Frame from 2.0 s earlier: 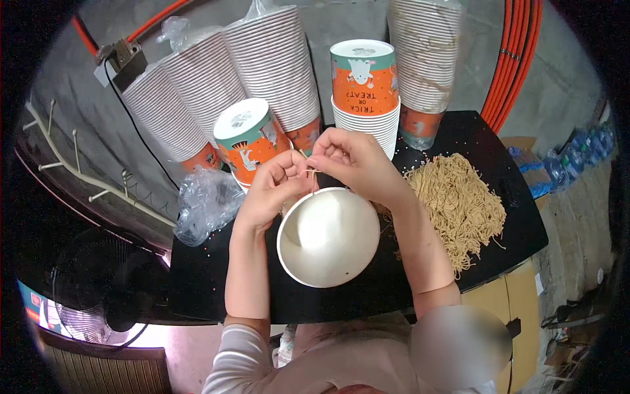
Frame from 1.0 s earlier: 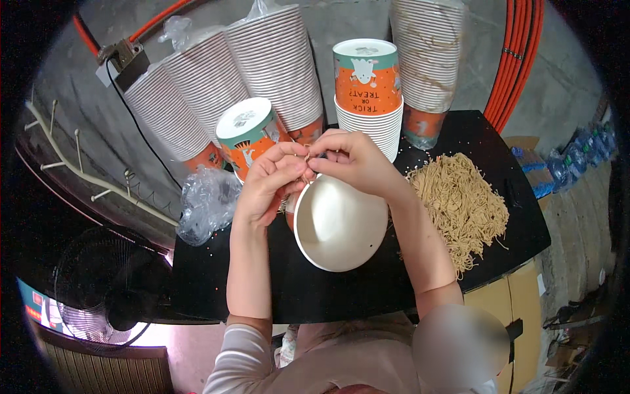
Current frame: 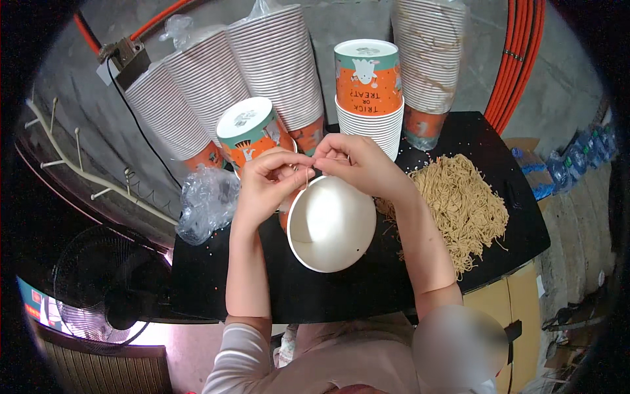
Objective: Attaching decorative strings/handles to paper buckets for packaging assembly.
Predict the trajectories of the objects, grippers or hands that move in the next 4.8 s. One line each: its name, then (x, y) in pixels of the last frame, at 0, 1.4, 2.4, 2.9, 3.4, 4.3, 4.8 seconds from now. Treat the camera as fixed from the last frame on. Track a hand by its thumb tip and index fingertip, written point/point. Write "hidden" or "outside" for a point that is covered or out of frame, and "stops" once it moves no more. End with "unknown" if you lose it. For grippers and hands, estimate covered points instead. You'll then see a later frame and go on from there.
orange Halloween paper bucket: (328, 223) (327, 222) (322, 218) (309, 223) (313, 223) stops
left hand: (308, 173)/(309, 162) (294, 168)/(300, 168) (299, 169)/(306, 172) (305, 173)/(313, 174) (301, 170)/(306, 176) (301, 169)/(308, 176) (298, 165)/(306, 172)
right hand: (319, 165)/(320, 162) (310, 171)/(305, 162) (314, 176)/(317, 164) (317, 180)/(315, 166) (309, 186)/(314, 167) (312, 182)/(312, 169) (311, 176)/(310, 167)

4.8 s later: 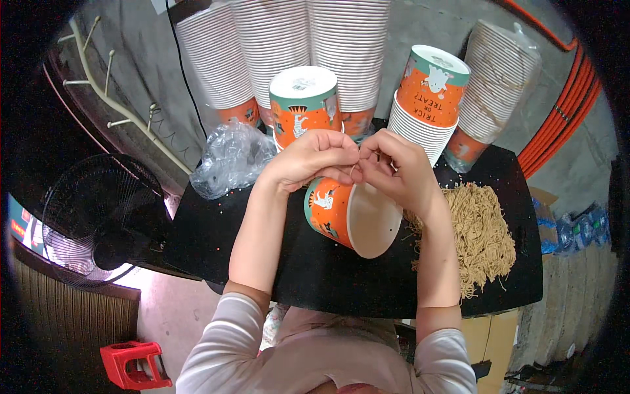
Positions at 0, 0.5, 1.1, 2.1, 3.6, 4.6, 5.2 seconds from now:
orange Halloween paper bucket: (352, 216) (357, 215) (355, 215) (350, 205) (353, 215) (351, 224) (336, 229)
tan twine string: (356, 167) (362, 159) (369, 161) (365, 158) (369, 164) (369, 164) (366, 168)
left hand: (354, 148)/(357, 157) (357, 151)/(357, 152) (363, 151)/(364, 151) (360, 162)/(357, 159) (362, 163)/(362, 167) (360, 168)/(362, 168) (357, 177)/(362, 175)
right hand: (364, 163)/(367, 154) (374, 160)/(376, 148) (370, 167)/(376, 155) (377, 160)/(376, 153) (374, 168)/(376, 157) (383, 163)/(380, 150) (382, 162)/(376, 150)

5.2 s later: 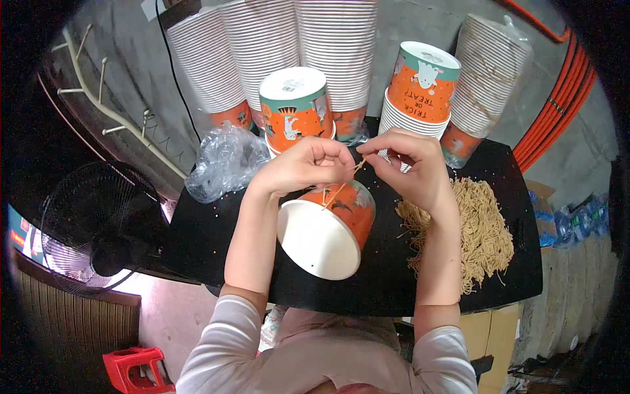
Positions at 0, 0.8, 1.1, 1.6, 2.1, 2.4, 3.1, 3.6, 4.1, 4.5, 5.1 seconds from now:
orange Halloween paper bucket: (328, 229) (331, 218) (332, 218) (333, 223) (329, 217) (329, 215) (371, 207) (361, 205) (364, 212) (362, 222) (364, 226)
tan twine string: (356, 166) (357, 155) (366, 156) (355, 154) (357, 156) (366, 151) (367, 147) (375, 151) (378, 155) (396, 156) (426, 158)
left hand: (347, 176)/(352, 173) (358, 156)/(360, 156) (357, 155)/(361, 151) (350, 138)/(361, 134) (352, 150)/(358, 137) (359, 159)/(363, 138) (347, 169)/(355, 150) (369, 159)/(369, 139) (379, 165)/(379, 157) (382, 173)/(382, 165) (389, 190)/(387, 185)
right hand: (372, 159)/(366, 148) (365, 164)/(367, 147) (370, 163)/(368, 145) (366, 162)/(369, 147) (374, 159)/(377, 152) (389, 145)/(394, 138) (389, 135)/(392, 130) (380, 142)/(373, 129) (386, 147)/(376, 127) (394, 147)/(386, 128) (427, 141)/(421, 127)

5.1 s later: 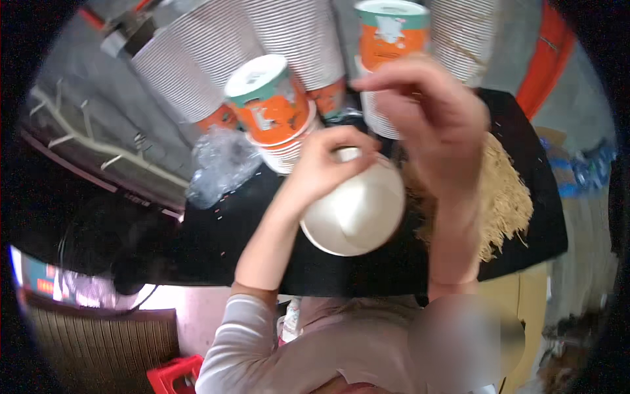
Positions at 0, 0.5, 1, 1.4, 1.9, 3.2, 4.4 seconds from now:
orange Halloween paper bucket: (351, 203) (350, 187) (354, 186) (345, 190) (346, 194) (342, 217) (324, 233)
tan twine string: (396, 116) (427, 113) (411, 99) (405, 98) hidden hidden (343, 157)
left hand: (372, 160)/(368, 155) (351, 160)/(345, 155) (348, 133)/(344, 127) (345, 143)/(338, 134) (344, 146)/(337, 138) (347, 161)/(339, 155) (344, 176)/(339, 164)
right hand: (380, 96)/(366, 82) (525, 87)/(527, 56) (502, 77)/(508, 53) (480, 55)/(482, 38) (361, 139)/(363, 117) (346, 123)/(346, 116) (355, 151)/(347, 138)

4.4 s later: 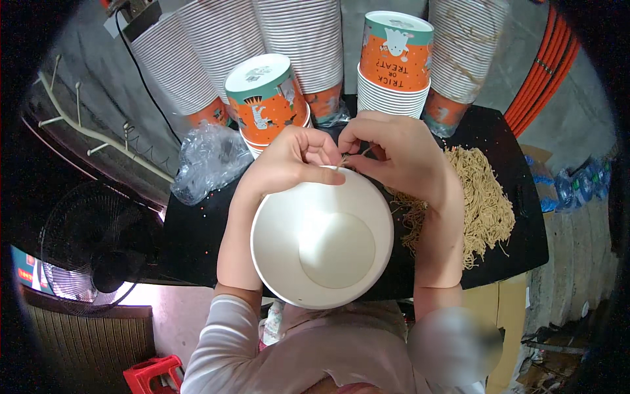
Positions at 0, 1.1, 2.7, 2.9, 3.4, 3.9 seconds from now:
orange Halloween paper bucket: (322, 236) (326, 238) (327, 194) stops
tan twine string: (343, 163) (343, 168) (371, 121) (375, 111) (357, 126) (340, 141)
left hand: (341, 181)/(336, 169) (343, 180)/(336, 170) (365, 162)/(374, 169) (324, 142)/(335, 144) (320, 147)/(326, 142) (311, 139)/(324, 134)
right hand: (354, 157)/(348, 144) (352, 159)/(350, 150) (397, 78)/(361, 74) (427, 70)/(395, 60) (313, 139)/(312, 124) (340, 152)/(336, 130)

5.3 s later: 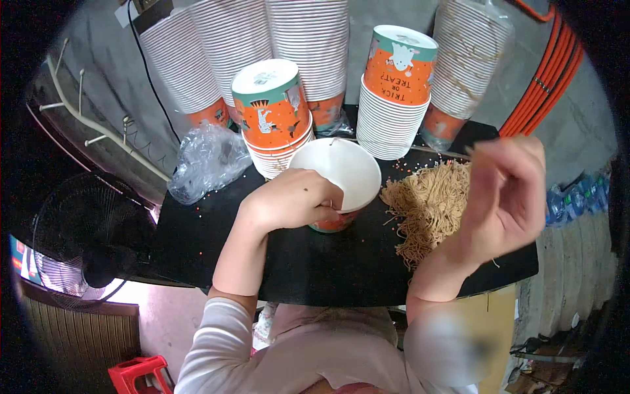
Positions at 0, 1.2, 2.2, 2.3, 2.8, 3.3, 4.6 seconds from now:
orange Halloween paper bucket: (337, 183) (337, 184) (332, 193) (329, 192) (329, 195) (333, 219) (341, 205)
tan twine string: (418, 148) (346, 159) (300, 194) (295, 195) (340, 157) (317, 156) (343, 160)
left hand: (331, 214)/(333, 208) (328, 140)/(341, 137) (346, 162)/(347, 162) (345, 161)/(346, 161) (323, 152)/(321, 160) (314, 140)/(314, 149) (333, 181)/(331, 163)
right hand: (461, 144)/(478, 141) (358, 154)/(360, 143) (359, 156)/(357, 147) (359, 156)/(358, 147) (355, 157)/(351, 133) (326, 157)/(332, 149) (347, 160)/(350, 153)

